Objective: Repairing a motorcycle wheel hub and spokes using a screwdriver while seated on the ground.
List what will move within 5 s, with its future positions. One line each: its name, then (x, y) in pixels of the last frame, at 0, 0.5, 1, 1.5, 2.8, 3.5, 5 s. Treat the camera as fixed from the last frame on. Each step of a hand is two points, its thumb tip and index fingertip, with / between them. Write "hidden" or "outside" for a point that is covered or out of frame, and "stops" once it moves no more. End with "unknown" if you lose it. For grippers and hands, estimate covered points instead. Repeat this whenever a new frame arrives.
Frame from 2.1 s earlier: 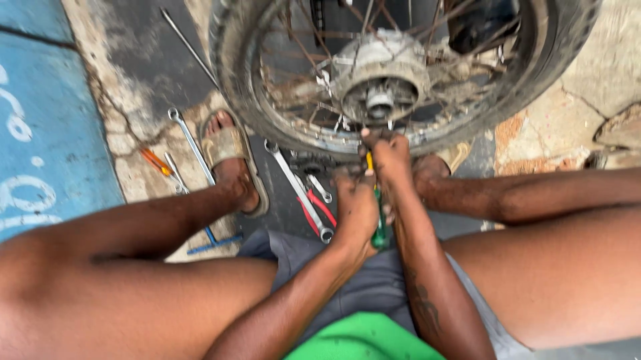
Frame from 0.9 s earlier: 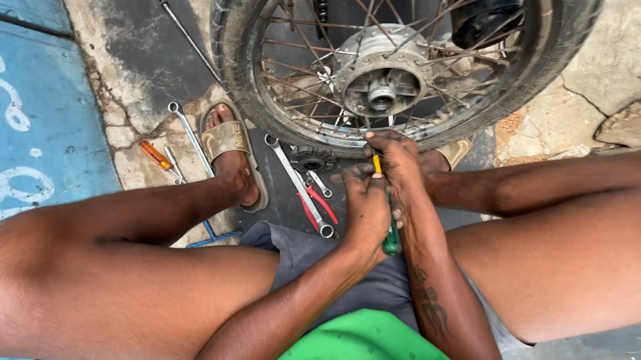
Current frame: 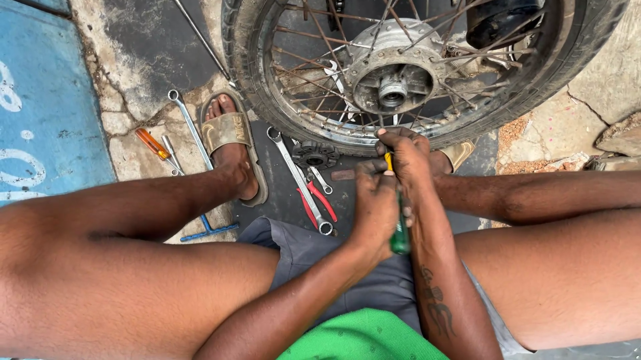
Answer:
green-handled screwdriver with yellow sleeve: (393, 182) (389, 179) (383, 175) (375, 176) (390, 165) (382, 156) (377, 161)
left hand: (392, 171)/(387, 169) (387, 167)/(388, 163) (383, 165)/(377, 153) (378, 169)/(379, 153) (393, 155)/(377, 143) (387, 147)/(369, 136) (376, 155)/(356, 135)
right hand: (381, 131)/(384, 135) (377, 129)/(378, 131) (375, 126)/(376, 136) (377, 124)/(378, 134) (385, 108)/(386, 115) (380, 104)/(382, 109) (371, 105)/(370, 111)

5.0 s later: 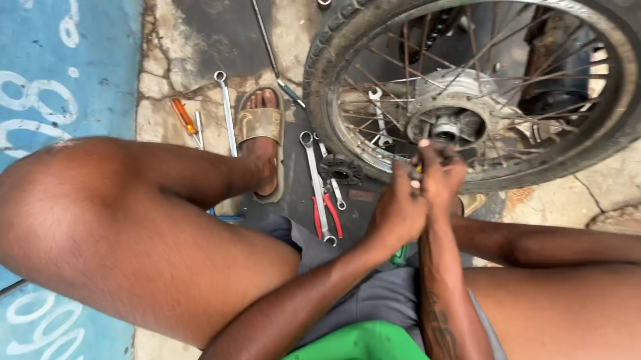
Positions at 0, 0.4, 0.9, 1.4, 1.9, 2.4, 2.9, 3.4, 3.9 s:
green-handled screwdriver with yellow sleeve: (416, 192) (411, 192) (409, 191) (403, 201) (407, 199) (412, 203) (422, 214) (430, 208) (424, 206)
left hand: (421, 186)/(404, 164) (426, 196)/(409, 188) (412, 188)/(403, 179) (413, 195)/(410, 188) (410, 188)/(413, 188) (410, 193)/(415, 189) (424, 205)/(428, 199) (442, 198)/(447, 197) (436, 201)/(439, 196)
right hand: (421, 141)/(418, 147) (423, 156)/(420, 161) (418, 148)/(418, 153) (417, 159)/(413, 169) (411, 158)/(409, 166) (417, 156)/(416, 163) (429, 176)/(425, 171) (434, 168)/(429, 163) (423, 172)/(418, 163)

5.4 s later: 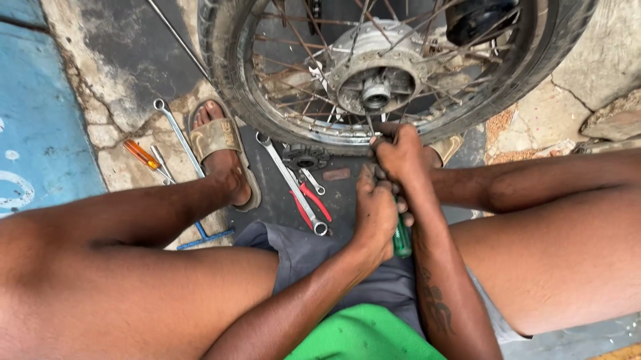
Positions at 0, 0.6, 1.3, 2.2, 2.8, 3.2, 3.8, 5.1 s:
green-handled screwdriver with yellow sleeve: (387, 185) (395, 180) (371, 174) (383, 171) (384, 174) (382, 168) (377, 161) (374, 166)
left hand: (390, 181)/(392, 175) (395, 167)/(393, 165) (376, 172)/(379, 164) (384, 162)/(385, 156) (386, 159)/(391, 156) (386, 158)/(391, 158) (383, 158)/(387, 151) (385, 155)/(391, 159)
right hand: (375, 139)/(372, 129) (374, 135)/(369, 132) (375, 128)/(378, 120) (377, 124)/(379, 114) (377, 118)/(377, 115) (380, 116)/(382, 114) (383, 114)/(377, 124) (382, 113)/(374, 123)

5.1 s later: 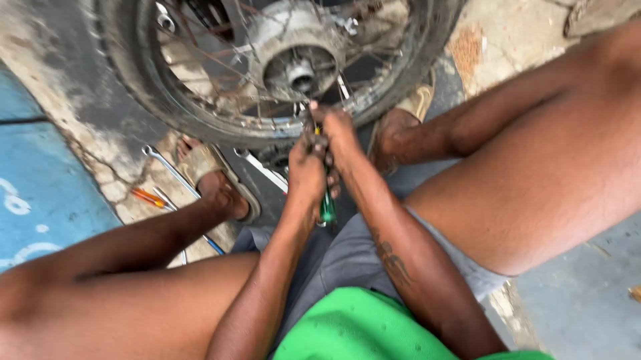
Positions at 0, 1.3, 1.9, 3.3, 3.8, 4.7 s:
green-handled screwdriver with yellow sleeve: (322, 157) (333, 156) (343, 144) (335, 155) (329, 161) (330, 152)
left hand: (321, 145)/(326, 146) (326, 153)/(335, 147) (332, 138)/(340, 134) (331, 141)/(335, 142) (327, 149)/(333, 151) (328, 139)/(335, 137)
right hand: (316, 105)/(312, 117) (316, 108)/(315, 121) (339, 91)/(335, 112) (334, 95)/(331, 108) (322, 100)/(318, 117) (321, 93)/(317, 112)

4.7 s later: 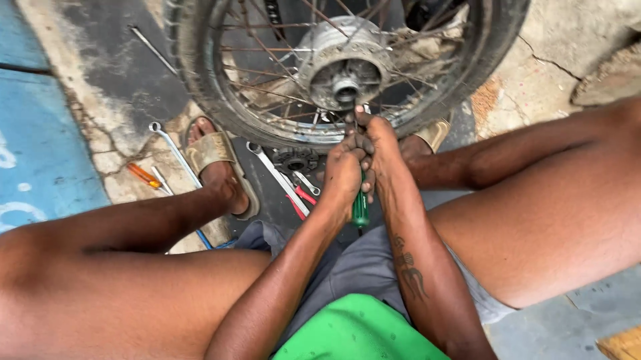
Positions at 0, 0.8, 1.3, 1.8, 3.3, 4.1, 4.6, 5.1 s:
left hand: (362, 150)/(370, 149) (351, 136)/(356, 138) (360, 143)/(357, 142) (360, 144)/(356, 143) (361, 144)/(358, 144) (361, 145)/(358, 146) (362, 146)/(360, 145) (365, 150)/(362, 146)
right hand: (361, 104)/(352, 121) (354, 110)/(353, 136) (358, 107)/(359, 129) (359, 107)/(356, 132) (360, 109)/(357, 135) (365, 110)/(360, 133) (366, 110)/(363, 129) (366, 105)/(365, 122)

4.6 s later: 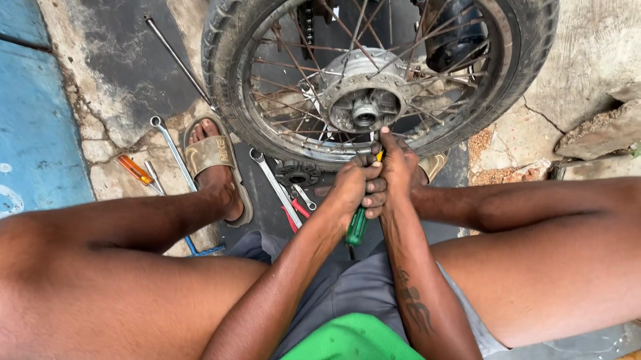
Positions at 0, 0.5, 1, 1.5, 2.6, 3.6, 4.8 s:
green-handled screwdriver with yellow sleeve: (373, 178) (377, 190) (375, 183) (369, 183) (364, 172) (352, 162) (339, 171)
left hand: (382, 167)/(380, 166) (385, 172)/(383, 168) (381, 168)/(381, 167) (375, 167)/(374, 167) (375, 154)/(373, 150) (351, 165)/(354, 148) (341, 163)/(346, 154)
right hand: (388, 130)/(381, 149) (390, 127)/(386, 144) (389, 131)/(384, 148) (376, 131)/(371, 150) (374, 127)/(373, 123) (362, 122)/(360, 111) (346, 127)/(354, 130)

